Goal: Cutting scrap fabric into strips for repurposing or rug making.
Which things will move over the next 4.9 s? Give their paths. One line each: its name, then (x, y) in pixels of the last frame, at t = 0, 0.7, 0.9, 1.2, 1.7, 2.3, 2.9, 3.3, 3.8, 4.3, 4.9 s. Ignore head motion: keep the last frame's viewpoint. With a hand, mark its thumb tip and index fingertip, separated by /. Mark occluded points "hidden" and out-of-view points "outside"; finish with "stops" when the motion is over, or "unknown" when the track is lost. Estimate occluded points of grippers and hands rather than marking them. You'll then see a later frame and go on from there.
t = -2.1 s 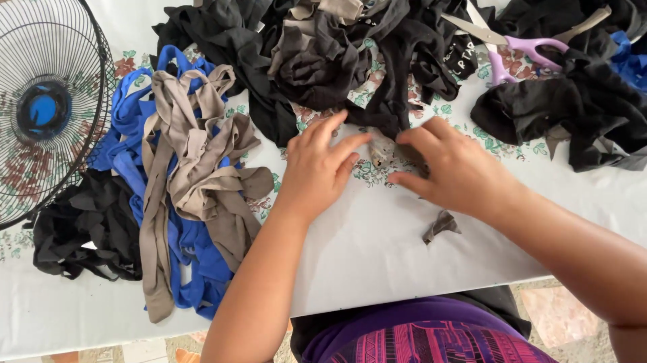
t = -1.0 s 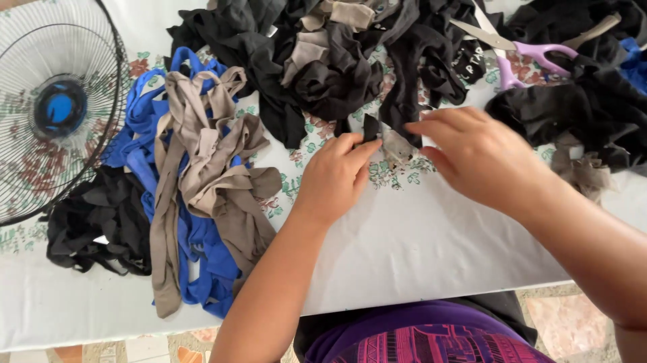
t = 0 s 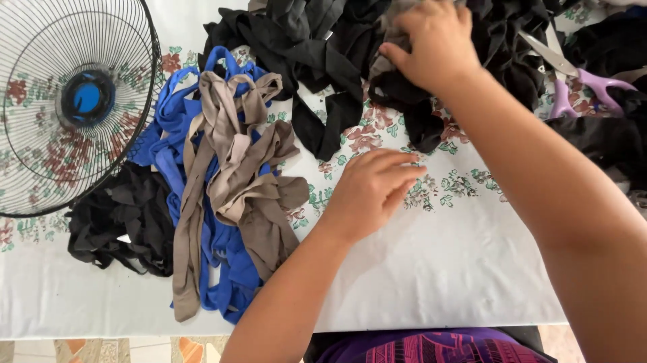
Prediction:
long taupe fabric strip: (396, 35) (430, 185) (441, 199) (434, 210) (471, 204) (521, 218) (465, 193) (461, 202) (461, 191) (468, 200) (481, 198)
crumpled charcoal fabric bundle: (406, 86) (430, 76) stops
left hand: (412, 187)/(423, 173) (351, 140)/(355, 127) (373, 158)/(372, 148) (401, 203)/(392, 194) (344, 158)/(336, 149) (311, 153)/(300, 114) (395, 204)/(390, 135) (397, 202)/(391, 129) (437, 210)/(408, 171) (431, 202)/(407, 176) (403, 183)/(395, 178)
right hand: (389, 46)/(403, 30) (464, 207)/(451, 202) (459, 226)/(460, 222) (429, 237)/(415, 190) (478, 188)/(479, 171) (589, 163)/(539, 120) (445, 216)/(436, 201) (432, 224)/(432, 220) (455, 192)/(451, 168) (446, 203)/(438, 179) (600, 104)/(623, 99)

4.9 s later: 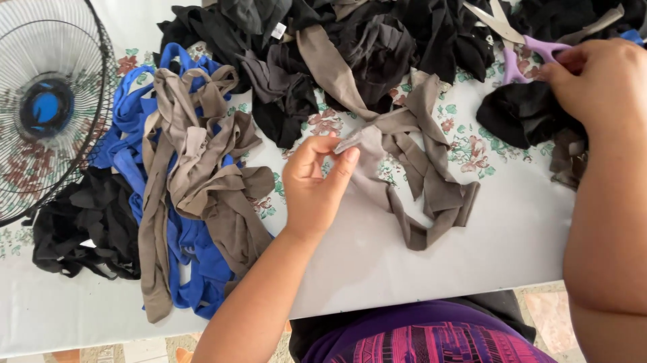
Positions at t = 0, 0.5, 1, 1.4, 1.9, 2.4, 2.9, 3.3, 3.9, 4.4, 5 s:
purple-handled scissors: (519, 41) (623, 10) (521, 65) (450, 126) (386, 140) (333, 120) (371, 110) (435, 85) (474, 67) (449, 80) (476, 71)
long taupe fabric strip: (399, 151) (394, 143) (389, 153) (386, 153) (407, 191) (382, 156) (389, 168) (387, 166) (390, 158) (395, 163) (402, 157)
long black fabric piece: (524, 113) (543, 120) (513, 155) (530, 110) stops
left hand: (353, 157)/(346, 153) (324, 136)/(317, 131) (339, 141)/(332, 142) (346, 147)/(344, 142) (394, 171)/(398, 163) (343, 133)/(339, 123) (372, 147)/(366, 138) (380, 154)/(377, 148) (372, 153)/(378, 143) (377, 159)/(382, 154) (389, 165)/(392, 152)
right hand: (545, 70)/(565, 63) (571, 26)/(567, 16) (517, 76)/(479, 75) (464, 113)/(438, 63) (411, 150)/(390, 106) (435, 126)/(436, 111) (404, 150)/(403, 124) (405, 158)/(407, 134) (421, 145)/(419, 118) (406, 154)/(411, 126) (430, 148)/(435, 124)

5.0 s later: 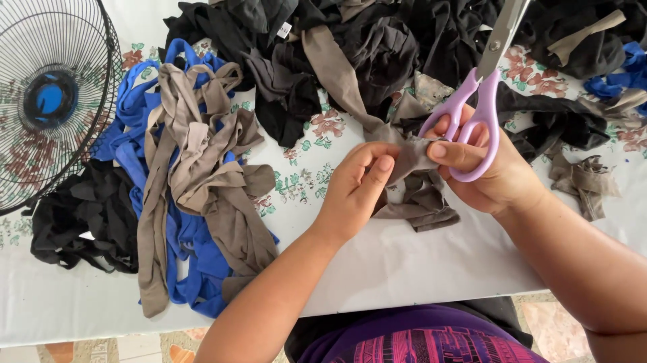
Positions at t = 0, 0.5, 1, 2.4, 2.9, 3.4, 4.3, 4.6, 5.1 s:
purple-handled scissors: (483, 77) (483, 78) (385, 140) (363, 177) (363, 178) (367, 173) (371, 164) (376, 163) (386, 158)
long taupe fabric strip: (406, 159) (400, 160) (338, 154) (336, 153) (337, 154) (342, 155) (349, 149) (343, 157) (350, 163)
left hand: (393, 167)/(396, 155) (428, 179)/(388, 153) (295, 111)/(306, 108) (270, 111)/(294, 102) (264, 111)/(288, 101) (284, 109)/(301, 104) (302, 114)/(322, 108) (306, 108)/(320, 107) (305, 112)/(318, 112)
right hand: (435, 151)/(441, 128) (432, 149)/(440, 126) (392, 200)/(393, 187) (367, 233)/(388, 198) (369, 219)/(394, 205) (369, 216)/(392, 207) (372, 205)/(392, 205) (382, 204)/(390, 204) (398, 197)/(409, 197)

